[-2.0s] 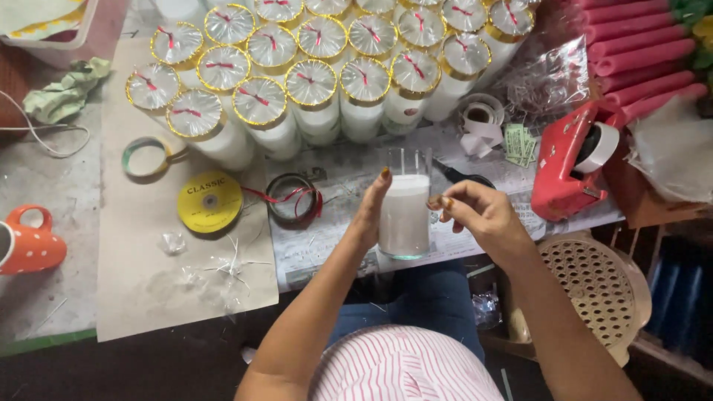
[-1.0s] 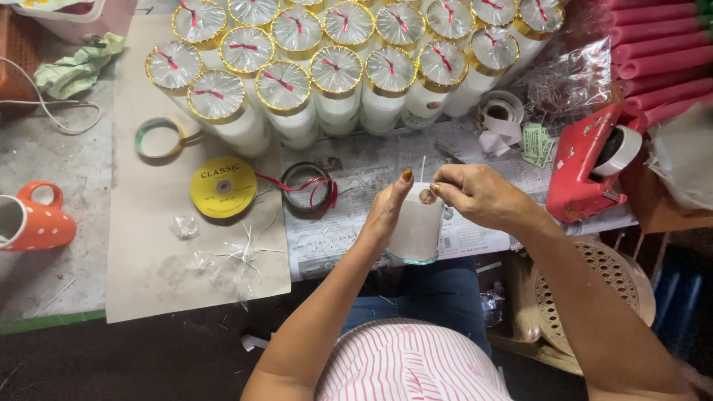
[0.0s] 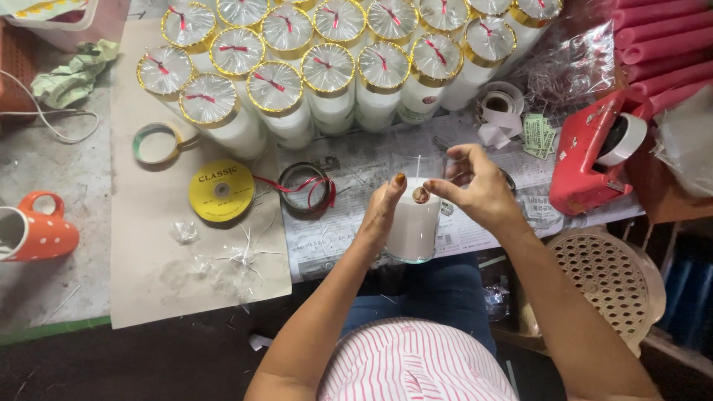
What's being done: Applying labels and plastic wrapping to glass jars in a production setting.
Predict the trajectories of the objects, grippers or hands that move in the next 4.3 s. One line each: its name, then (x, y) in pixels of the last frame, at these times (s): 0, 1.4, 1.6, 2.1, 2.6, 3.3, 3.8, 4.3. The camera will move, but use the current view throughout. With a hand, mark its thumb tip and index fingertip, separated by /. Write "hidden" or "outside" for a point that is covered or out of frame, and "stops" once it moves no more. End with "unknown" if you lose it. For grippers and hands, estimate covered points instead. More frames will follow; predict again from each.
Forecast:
glass jar with white candle: (413, 209) (408, 161) (408, 161) (408, 161) (408, 161) (408, 161) (408, 161) (414, 175)
small round picture sticker: (421, 195) hidden hidden hidden hidden hidden hidden (405, 157)
green printed paper label: hidden hidden hidden hidden (535, 135) (442, 229) (442, 224) (452, 221)
left hand: (405, 173)/(420, 192) (356, 207)/(354, 188) (356, 211)/(355, 192) (350, 207)/(349, 193) (348, 207)/(347, 194) (432, 228)/(433, 229) (405, 213)/(376, 188) (416, 182)/(419, 173)
right hand: (427, 185)/(450, 156) (528, 151)/(543, 153) (531, 150)/(544, 150) (530, 151)/(541, 148) (548, 141)/(547, 143) (460, 219)/(448, 218) (461, 224)/(460, 218) (469, 213)/(468, 209)

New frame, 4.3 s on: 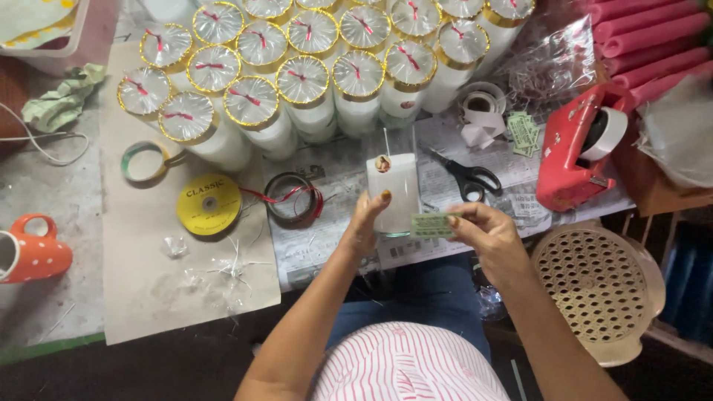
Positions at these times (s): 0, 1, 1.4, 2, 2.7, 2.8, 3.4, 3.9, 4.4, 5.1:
glass jar with white candle: (391, 182) (375, 189) (371, 187) (373, 185) (382, 193) (383, 195) (382, 195) (385, 201) (377, 188) (380, 188)
small round picture sticker: (382, 164) (373, 174) (366, 176) (367, 172) (383, 178) (385, 180) (374, 178) (367, 186) (359, 184) (381, 199)
green printed paper label: (432, 225) (380, 214) (374, 214) (376, 211) (387, 220) (386, 222) (389, 224) (397, 221) (400, 208) (424, 201)
left hand: (393, 189)/(398, 179) (387, 218)/(375, 191) (380, 218)/(374, 188) (383, 214)/(375, 184) (396, 227)/(379, 194) (396, 229)/(378, 197) (374, 219)/(384, 199) (383, 222)/(381, 185) (394, 220)/(371, 180) (424, 226)/(400, 184)
right hand: (448, 217)/(448, 213) (437, 202)/(440, 193) (613, 177)/(611, 180) (585, 195)/(586, 198) (407, 215)/(419, 220) (402, 216)/(416, 220) (502, 208)/(498, 204) (597, 177)/(598, 175) (585, 200)/(587, 203) (429, 223)/(424, 238)

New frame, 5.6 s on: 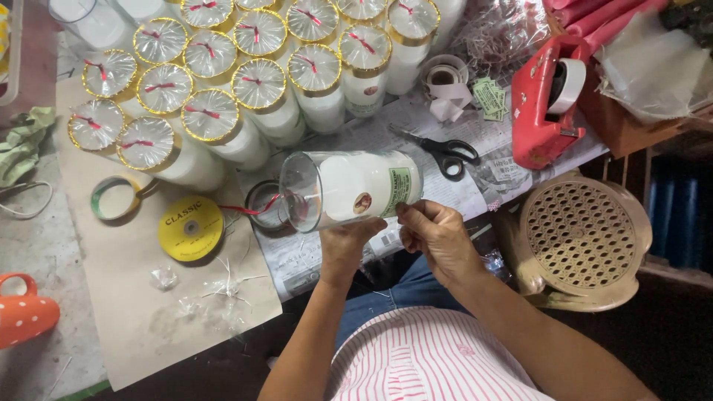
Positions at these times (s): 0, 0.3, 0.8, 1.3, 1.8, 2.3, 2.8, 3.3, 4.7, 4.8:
glass jar with white candle: (351, 189) (351, 190) (348, 190) (363, 175) (373, 166) stops
small round picture sticker: (362, 203) (364, 204) (343, 196) hidden hidden hidden hidden hidden hidden hidden
roll of gold foil tape: (270, 206) (270, 206) (270, 206) (270, 206) (270, 206) (265, 233) (373, 259) (381, 264) (365, 244) (367, 245)
left hand: (390, 219)/(367, 186) (391, 219)/(369, 186) (384, 203)/(352, 169) (386, 209)/(354, 159) (329, 213)/(329, 200) (267, 240)/(271, 233) (344, 266)/(358, 261) (363, 267)/(373, 261) (383, 257)/(379, 253) (384, 259)/(379, 254)
right hand: (398, 209)/(404, 220) (399, 207)/(406, 222) (374, 210)/(386, 224) (395, 250)/(396, 245) (396, 265)/(395, 261) (386, 267)/(384, 266) (402, 247)/(383, 247) (406, 255)/(394, 253) (402, 233)/(400, 232) (399, 241)/(400, 238)

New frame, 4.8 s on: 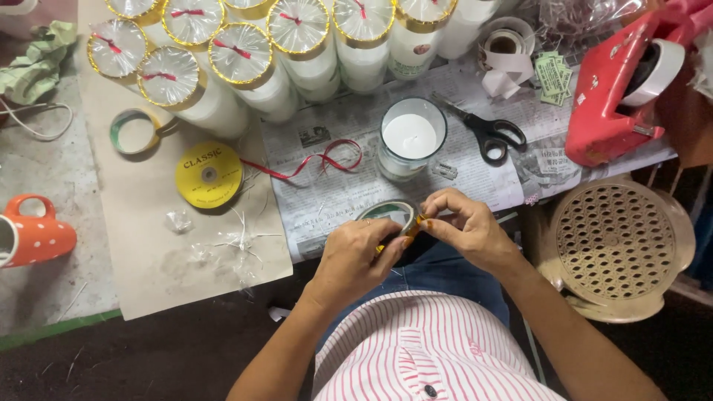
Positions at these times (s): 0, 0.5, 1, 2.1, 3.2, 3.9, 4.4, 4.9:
roll of gold foil tape: (389, 223) (316, 158) (315, 143) (320, 134) (315, 136) (348, 115) (338, 159) (329, 138)
left hand: (406, 241)/(402, 235) (350, 187)/(333, 194) (349, 169)/(335, 171) (351, 165)/(337, 161) (348, 161)/(333, 159) (377, 142)/(358, 142) (386, 168)/(365, 183) (366, 162)/(345, 171)
right hand: (424, 224)/(426, 220) (457, 164)/(466, 169) (457, 163)/(464, 165) (451, 140)/(457, 138) (386, 172)/(441, 98) (408, 180)/(415, 96) (408, 188)/(425, 95) (378, 170)/(431, 120)

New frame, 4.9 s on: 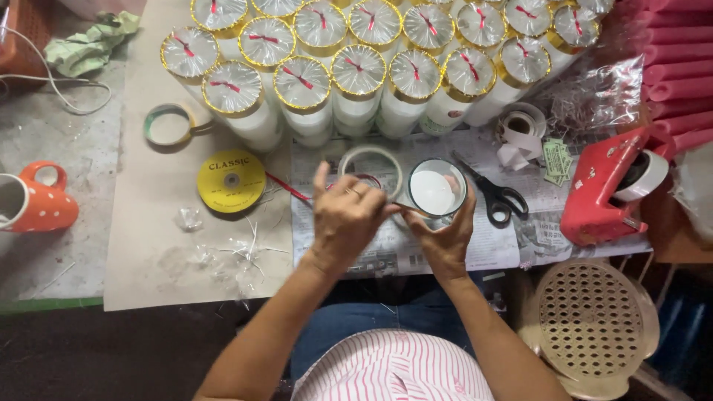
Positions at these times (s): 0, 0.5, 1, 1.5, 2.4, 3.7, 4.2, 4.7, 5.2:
glass jar with white candle: (433, 192) (428, 200) (437, 195) (433, 199) (437, 196) (431, 196) (433, 197) (427, 208) (426, 201)
roll of gold foil tape: (370, 174) (382, 158) (373, 197) (370, 170) (373, 197) (371, 181) (372, 186) (366, 151) (386, 151)
left hand: (400, 202)/(378, 206) (402, 189)/(387, 181) (415, 212)/(395, 219) (390, 203)/(373, 198) (415, 215)/(395, 222) (409, 207)/(392, 207) (408, 215)/(394, 215) (382, 181)/(370, 174) (398, 180)/(388, 173)
right hand: (402, 211)/(459, 177) (417, 233)/(439, 168) (433, 237)/(450, 159) (403, 217)/(457, 178) (447, 229)/(437, 164) (434, 237)/(440, 159) (400, 217)/(462, 178) (411, 244)/(432, 178) (427, 237)/(437, 167)

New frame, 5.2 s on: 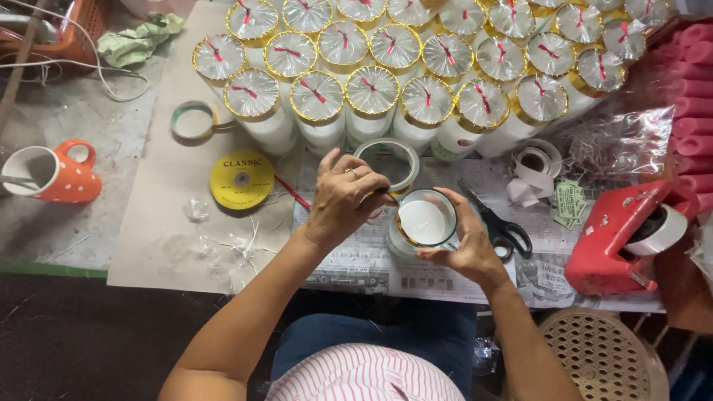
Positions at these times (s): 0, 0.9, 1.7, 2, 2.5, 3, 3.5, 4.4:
roll of gold foil tape: (387, 167) (363, 198) (341, 172) (373, 166) (363, 187) (356, 204) (340, 179) (363, 198)
left hand: (394, 197)/(386, 189) (396, 227)/(381, 225) (355, 204)/(343, 200) (384, 198)/(371, 190) (391, 221)/(379, 214) (388, 232)/(375, 231) (354, 214)/(342, 207) (392, 227)/(379, 223)
right hand: (416, 258)/(437, 190) (407, 247)/(444, 189) (388, 245)/(442, 200) (397, 262)/(434, 194) (431, 251)/(425, 187) (383, 248)/(453, 206) (389, 260)/(439, 204) (433, 253)/(425, 179)

